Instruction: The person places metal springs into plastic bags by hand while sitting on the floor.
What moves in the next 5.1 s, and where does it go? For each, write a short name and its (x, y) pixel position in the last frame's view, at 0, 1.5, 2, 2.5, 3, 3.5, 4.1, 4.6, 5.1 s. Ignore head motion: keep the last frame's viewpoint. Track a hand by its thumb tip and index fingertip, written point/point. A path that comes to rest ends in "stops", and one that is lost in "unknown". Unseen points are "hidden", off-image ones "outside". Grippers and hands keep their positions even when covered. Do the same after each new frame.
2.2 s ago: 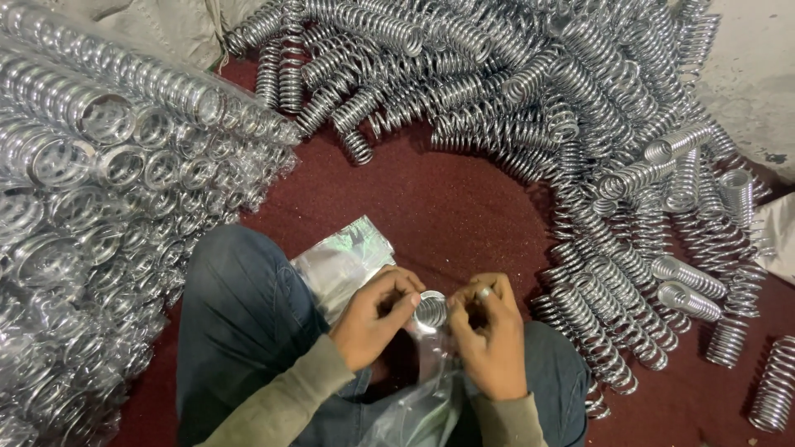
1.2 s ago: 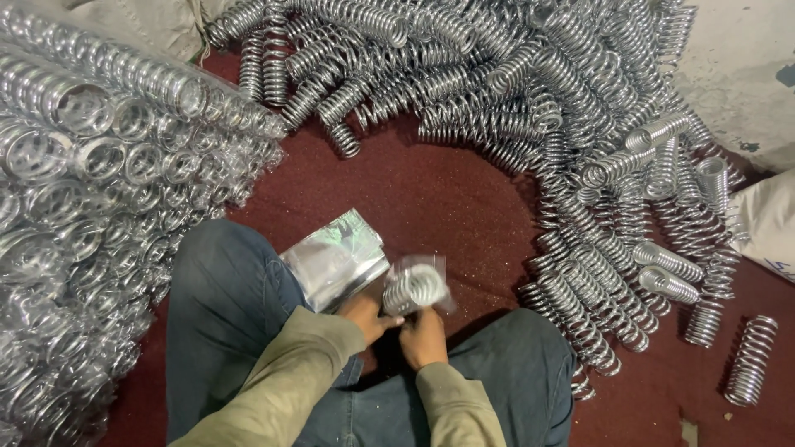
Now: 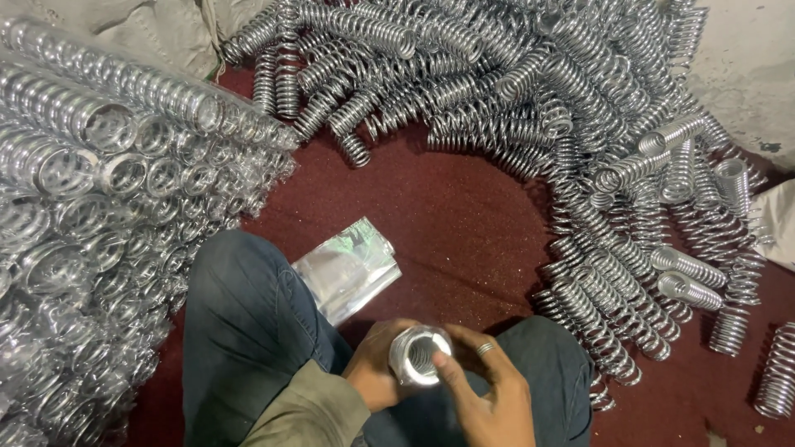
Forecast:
chrome coil spring: (420, 354) (341, 285) outside (36, 95) stops
clear plastic bag: (420, 351) (345, 294) outside (36, 95) stops
chrome coil spring: (600, 394) hidden hidden (598, 390) (558, 298) (420, 294) (425, 289) stops
clear plastic bag: hidden hidden hidden hidden (342, 255) (327, 201) (396, 373) (389, 399) (402, 362)
left hand: (434, 378)/(422, 334) (370, 297)/(385, 292) (115, 133)/(46, 68) (301, 219)/(299, 203) (342, 240)/(323, 220) (316, 194)/(314, 187) (362, 333)/(396, 377) (394, 332)/(397, 356) (419, 270)/(419, 284)
right hand: (432, 354)/(443, 333) (499, 385)/(514, 337) unknown

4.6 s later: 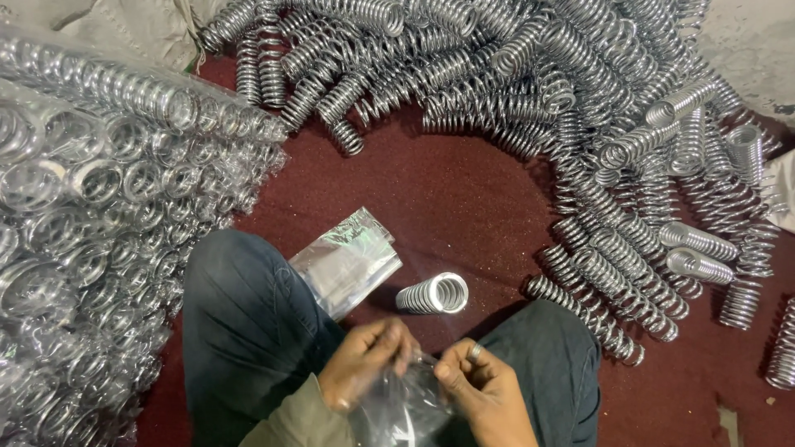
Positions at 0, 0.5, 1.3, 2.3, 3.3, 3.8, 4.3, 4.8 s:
chrome coil spring: (432, 296) (432, 296) (444, 303) (421, 279) (422, 333) outside hidden hidden
clear plastic bag: (404, 404) (414, 361) (444, 288) (423, 260) (420, 320) outside hidden hidden
chrome coil spring: (586, 319) (586, 319) (586, 319) (586, 319) (586, 319) (586, 319) (582, 318) (529, 291)
clear plastic bag: hidden hidden (393, 412) (393, 412) (393, 412) (393, 412) (393, 412) (394, 372)
left hand: (406, 336)/(410, 360) (428, 266)/(428, 280) (431, 327)/(429, 286) (423, 319)/(402, 277) (436, 328)/(438, 304) (24, 173)/outside unknown
right hand: (438, 363)/(441, 369) (456, 280)/(455, 275) (442, 334)/(454, 300) (413, 352)/(437, 284) (450, 329)/(455, 290) unknown

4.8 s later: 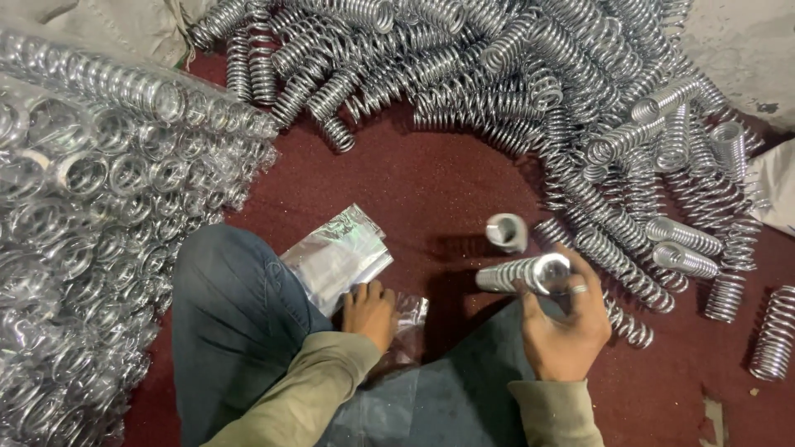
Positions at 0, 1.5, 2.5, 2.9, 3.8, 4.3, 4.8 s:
chrome coil spring: (524, 274) (448, 296) (437, 305) (449, 309) (423, 377) (427, 381) outside
clear plastic bag: (391, 366) (423, 380) (436, 314) (462, 301) (426, 384) (428, 381) outside
left hand: (395, 313)/(387, 300) (420, 297)/(425, 319) (407, 310)/(408, 291) (433, 334)/(426, 296) (426, 393)/(428, 341) (462, 415)/(467, 370) outside/(171, 350)
right hand: (524, 280)/(546, 273) (466, 334)/(461, 338) (443, 317)/(455, 300) (504, 300)/(499, 300) (436, 369)/(429, 356) (458, 389)/(460, 359) (447, 353)/(453, 342)

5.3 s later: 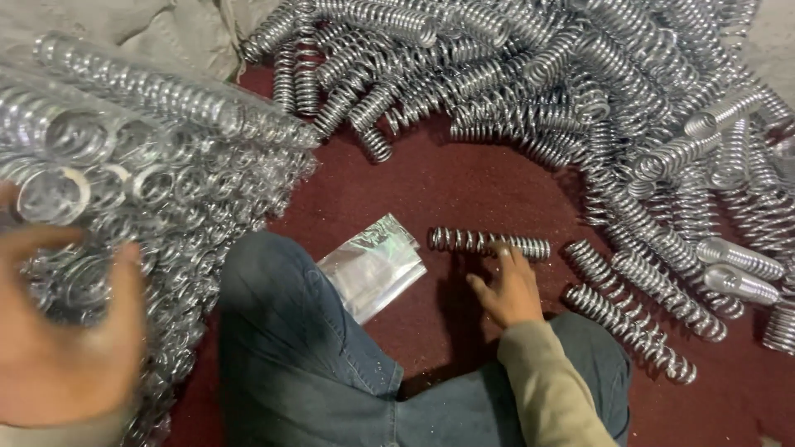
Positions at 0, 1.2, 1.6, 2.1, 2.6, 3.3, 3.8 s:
chrome coil spring: (489, 243) (447, 289) (447, 289) (447, 289) (441, 285) (441, 297) (444, 301)
clear plastic bag: (370, 267) (395, 220) (432, 396) (431, 369) (449, 329) (444, 297) (442, 293)
right hand: (468, 279)/(484, 249) (429, 298)/(478, 251) (453, 355)/(462, 358) (470, 295)/(466, 299) (458, 274)/(448, 276) (442, 300)/(448, 284) (440, 339)/(455, 301)

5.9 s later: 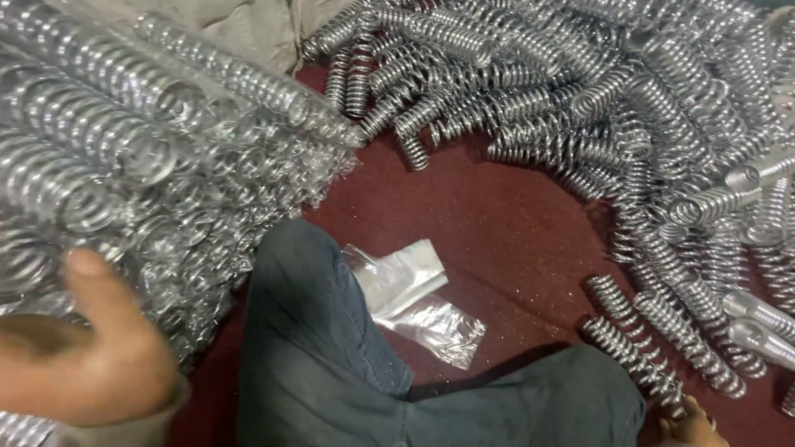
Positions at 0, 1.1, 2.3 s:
chrome coil spring: (634, 366) (491, 335) (491, 337)
clear plastic bag: (435, 329) (341, 329) (428, 376)
right hand: (672, 411)/(685, 405) (485, 379)/(500, 296) (516, 358)/(511, 362)

